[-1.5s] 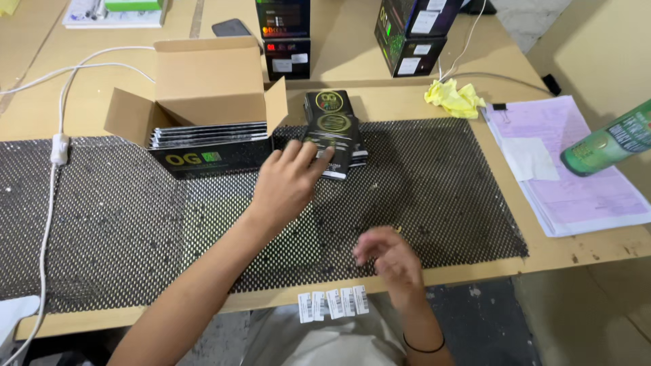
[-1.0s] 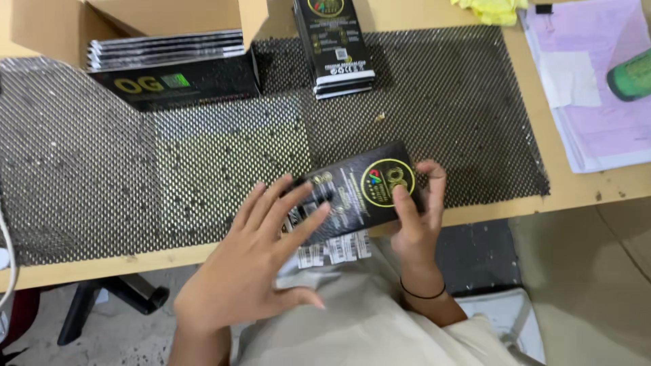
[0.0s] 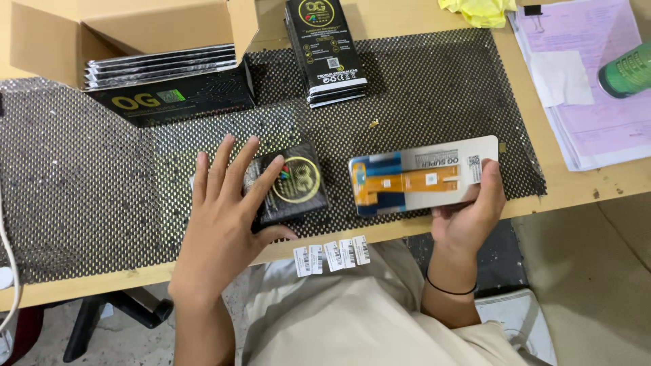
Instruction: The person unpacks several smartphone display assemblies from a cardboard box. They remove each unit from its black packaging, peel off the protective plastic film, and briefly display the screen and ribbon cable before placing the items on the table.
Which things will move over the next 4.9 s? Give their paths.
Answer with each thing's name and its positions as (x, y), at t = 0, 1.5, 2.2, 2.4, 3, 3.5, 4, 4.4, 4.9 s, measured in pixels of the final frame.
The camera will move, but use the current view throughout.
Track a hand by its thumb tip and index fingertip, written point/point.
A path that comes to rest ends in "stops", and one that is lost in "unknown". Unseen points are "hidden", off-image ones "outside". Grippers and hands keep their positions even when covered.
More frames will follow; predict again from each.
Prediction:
black OG screen package: (273, 187) (255, 189) stops
phone display with orange ribbon cable: (423, 176) (346, 126) (330, 136) (325, 138) (353, 128) (377, 122) (377, 124) (386, 114) (381, 103)
left hand: (297, 234)/(283, 158) (340, 229)/(361, 232) (339, 236)/(347, 229) (341, 234)/(342, 229) (329, 234)/(351, 230) (348, 283)/(337, 268) (369, 298)/(366, 279) (384, 275)/(382, 258) (366, 252)/(360, 237)
right hand: (495, 165)/(468, 161) (379, 165)/(365, 145) (358, 178)/(347, 160) (355, 184)/(345, 167) (372, 172)/(365, 152) (397, 152)/(393, 128) (396, 157)/(391, 134) (403, 152)/(394, 131) (393, 149)/(387, 128)

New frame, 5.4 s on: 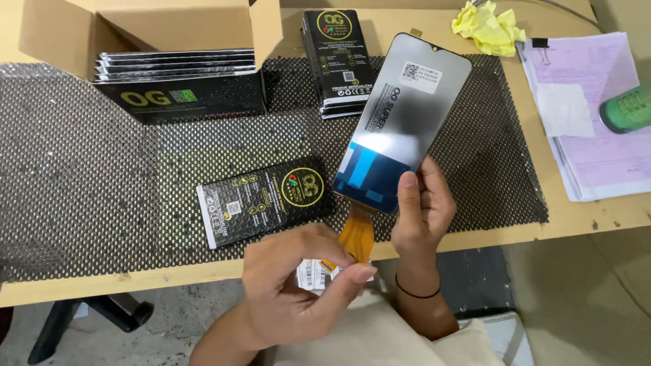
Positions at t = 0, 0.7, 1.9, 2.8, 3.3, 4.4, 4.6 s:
phone display with orange ribbon cable: (402, 123) (424, 129) (418, 134) (357, 180) (353, 179) (306, 204) (319, 197)
clear printed protective film: hidden hidden hidden hidden hidden (308, 206) (319, 197)
left hand: (371, 269)/(350, 266) (390, 331)/(383, 268) (339, 364)/(350, 312) (368, 298)/(332, 360) (358, 268)/(365, 261) (262, 244)/(252, 236) (277, 240)/(276, 237)
right hand: (409, 176)/(406, 148) (428, 182)/(430, 148) (431, 180)/(424, 153) (393, 231)/(377, 208) (381, 233)/(367, 213) (372, 191)/(382, 160) (384, 186)/(387, 172)

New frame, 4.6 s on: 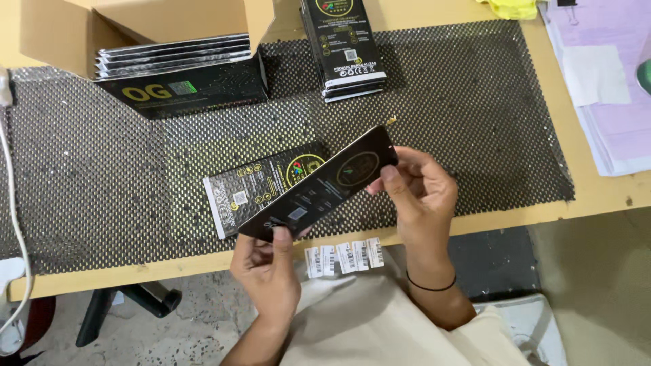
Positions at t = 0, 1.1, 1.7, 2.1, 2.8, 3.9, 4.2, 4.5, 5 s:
phone display with orange ribbon cable: (319, 185) (310, 138) (308, 149) (295, 156) (292, 157) (324, 161) (352, 211) (353, 230) (342, 229)
clear printed protective film: (319, 185) (388, 240) (372, 238) (364, 237) (357, 237) (328, 214) (360, 209) (364, 219) (356, 210)
left hand: (280, 230)/(280, 227) (325, 223)/(291, 193) (321, 226)/(269, 186) (315, 226)/(259, 186) (316, 221)/(258, 178) (289, 223)/(281, 182) (298, 228)/(321, 201) (306, 229)/(332, 207) (288, 210)/(323, 201)
right hand: (385, 170)/(389, 155) (481, 227)/(470, 226) (446, 205)/(440, 199) (428, 202)/(425, 198) (415, 199)/(415, 198) (379, 267)/(393, 266) (423, 177)/(420, 178) (422, 167)/(420, 175) (440, 176)/(439, 184)

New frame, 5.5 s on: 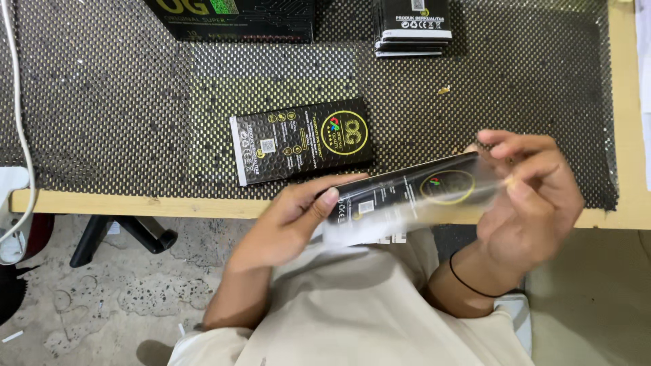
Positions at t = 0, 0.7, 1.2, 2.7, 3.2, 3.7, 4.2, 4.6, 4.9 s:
phone display with orange ribbon cable: (405, 195) (386, 141) (402, 146) (413, 196) (322, 120) (357, 145) (358, 159) (362, 158) (368, 171)
clear printed protective film: (412, 203) (386, 141) (402, 146) hidden hidden hidden hidden hidden hidden
small white barcode sticker: (399, 238) (399, 238) hidden hidden (408, 221) (398, 188) (382, 150) (367, 149) (381, 165)
left hand: (339, 197)/(364, 176) (321, 185)/(340, 150) (344, 202)/(356, 161) (375, 259)/(392, 230) (348, 199)/(339, 146) (343, 211)/(350, 169) (344, 217)/(349, 174) (344, 215)/(355, 177) (343, 223)/(354, 180)
right hand: (513, 186)/(507, 183) (500, 169)/(487, 174) (393, 186)/(384, 175) (480, 185)/(474, 120) (398, 220)/(407, 225) (387, 229)/(410, 213) (362, 146)/(383, 123) (385, 142)/(440, 81) (356, 166)/(408, 100)

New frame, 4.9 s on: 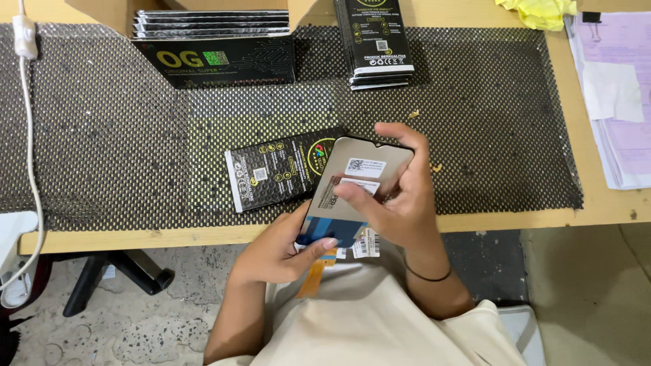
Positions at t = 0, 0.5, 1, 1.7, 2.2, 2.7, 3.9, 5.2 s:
black OG screen package: (283, 170) (283, 170) (283, 170) (316, 168) (336, 189) (339, 193) (235, 2) outside
phone display with orange ribbon cable: (351, 193) (413, 172) (391, 180) (454, 169) (441, 179) hidden hidden hidden
small white barcode sticker: (360, 186) (440, 164) (417, 169) hidden hidden hidden hidden hidden
black OG screen package: (376, 33) (376, 33) (376, 33) (376, 33) (376, 33) (376, 33) (380, 19) (400, 12)
left hand: (333, 242)/(341, 202) (320, 237)/(341, 205) (333, 215)/(329, 190) (334, 207)/(295, 132) (365, 216)/(335, 163) (330, 182)/(340, 156) (250, 8)/outside (298, 39)/(280, 12)
right hand: (339, 189)/(377, 130) (447, 168)/(488, 124) (433, 209)/(470, 152) (480, 170)/(530, 159) (466, 204)/(511, 173) (393, 217)/(406, 184) (394, 47)/(406, 36) (419, 51)/(426, 34)

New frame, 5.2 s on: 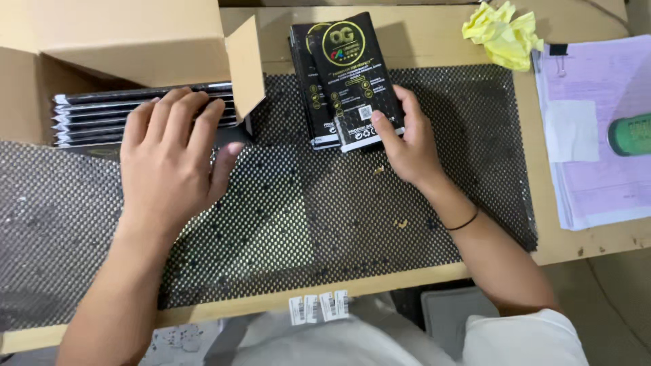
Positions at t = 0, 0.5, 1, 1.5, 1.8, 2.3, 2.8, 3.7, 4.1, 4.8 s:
black OG screen package: (355, 81) (371, 122) (288, 195) (296, 200) (268, 219) (244, 232) stops
phone display with orange ribbon cable: hidden hidden hidden (360, 171) (431, 124) (334, 195) (356, 180) (366, 164) (353, 168) (360, 144)
left hand: (241, 149)/(219, 111) (283, 241)/(237, 143) (312, 215)/(289, 151) (314, 225)/(322, 165) (304, 261)/(304, 183) (314, 223)/(311, 229) (325, 259)/(318, 232) (322, 277)/(335, 288) (333, 274)/(342, 273) (331, 242)/(335, 236)
right hand: (377, 119)/(385, 94) (354, 169)/(379, 147) (355, 220)/(356, 175) (353, 185)/(347, 181) (487, 98)/(469, 87) (342, 216)/(312, 194) (354, 231)/(345, 205) (382, 213)/(374, 187) (368, 213)/(360, 194) (361, 191)/(355, 175)

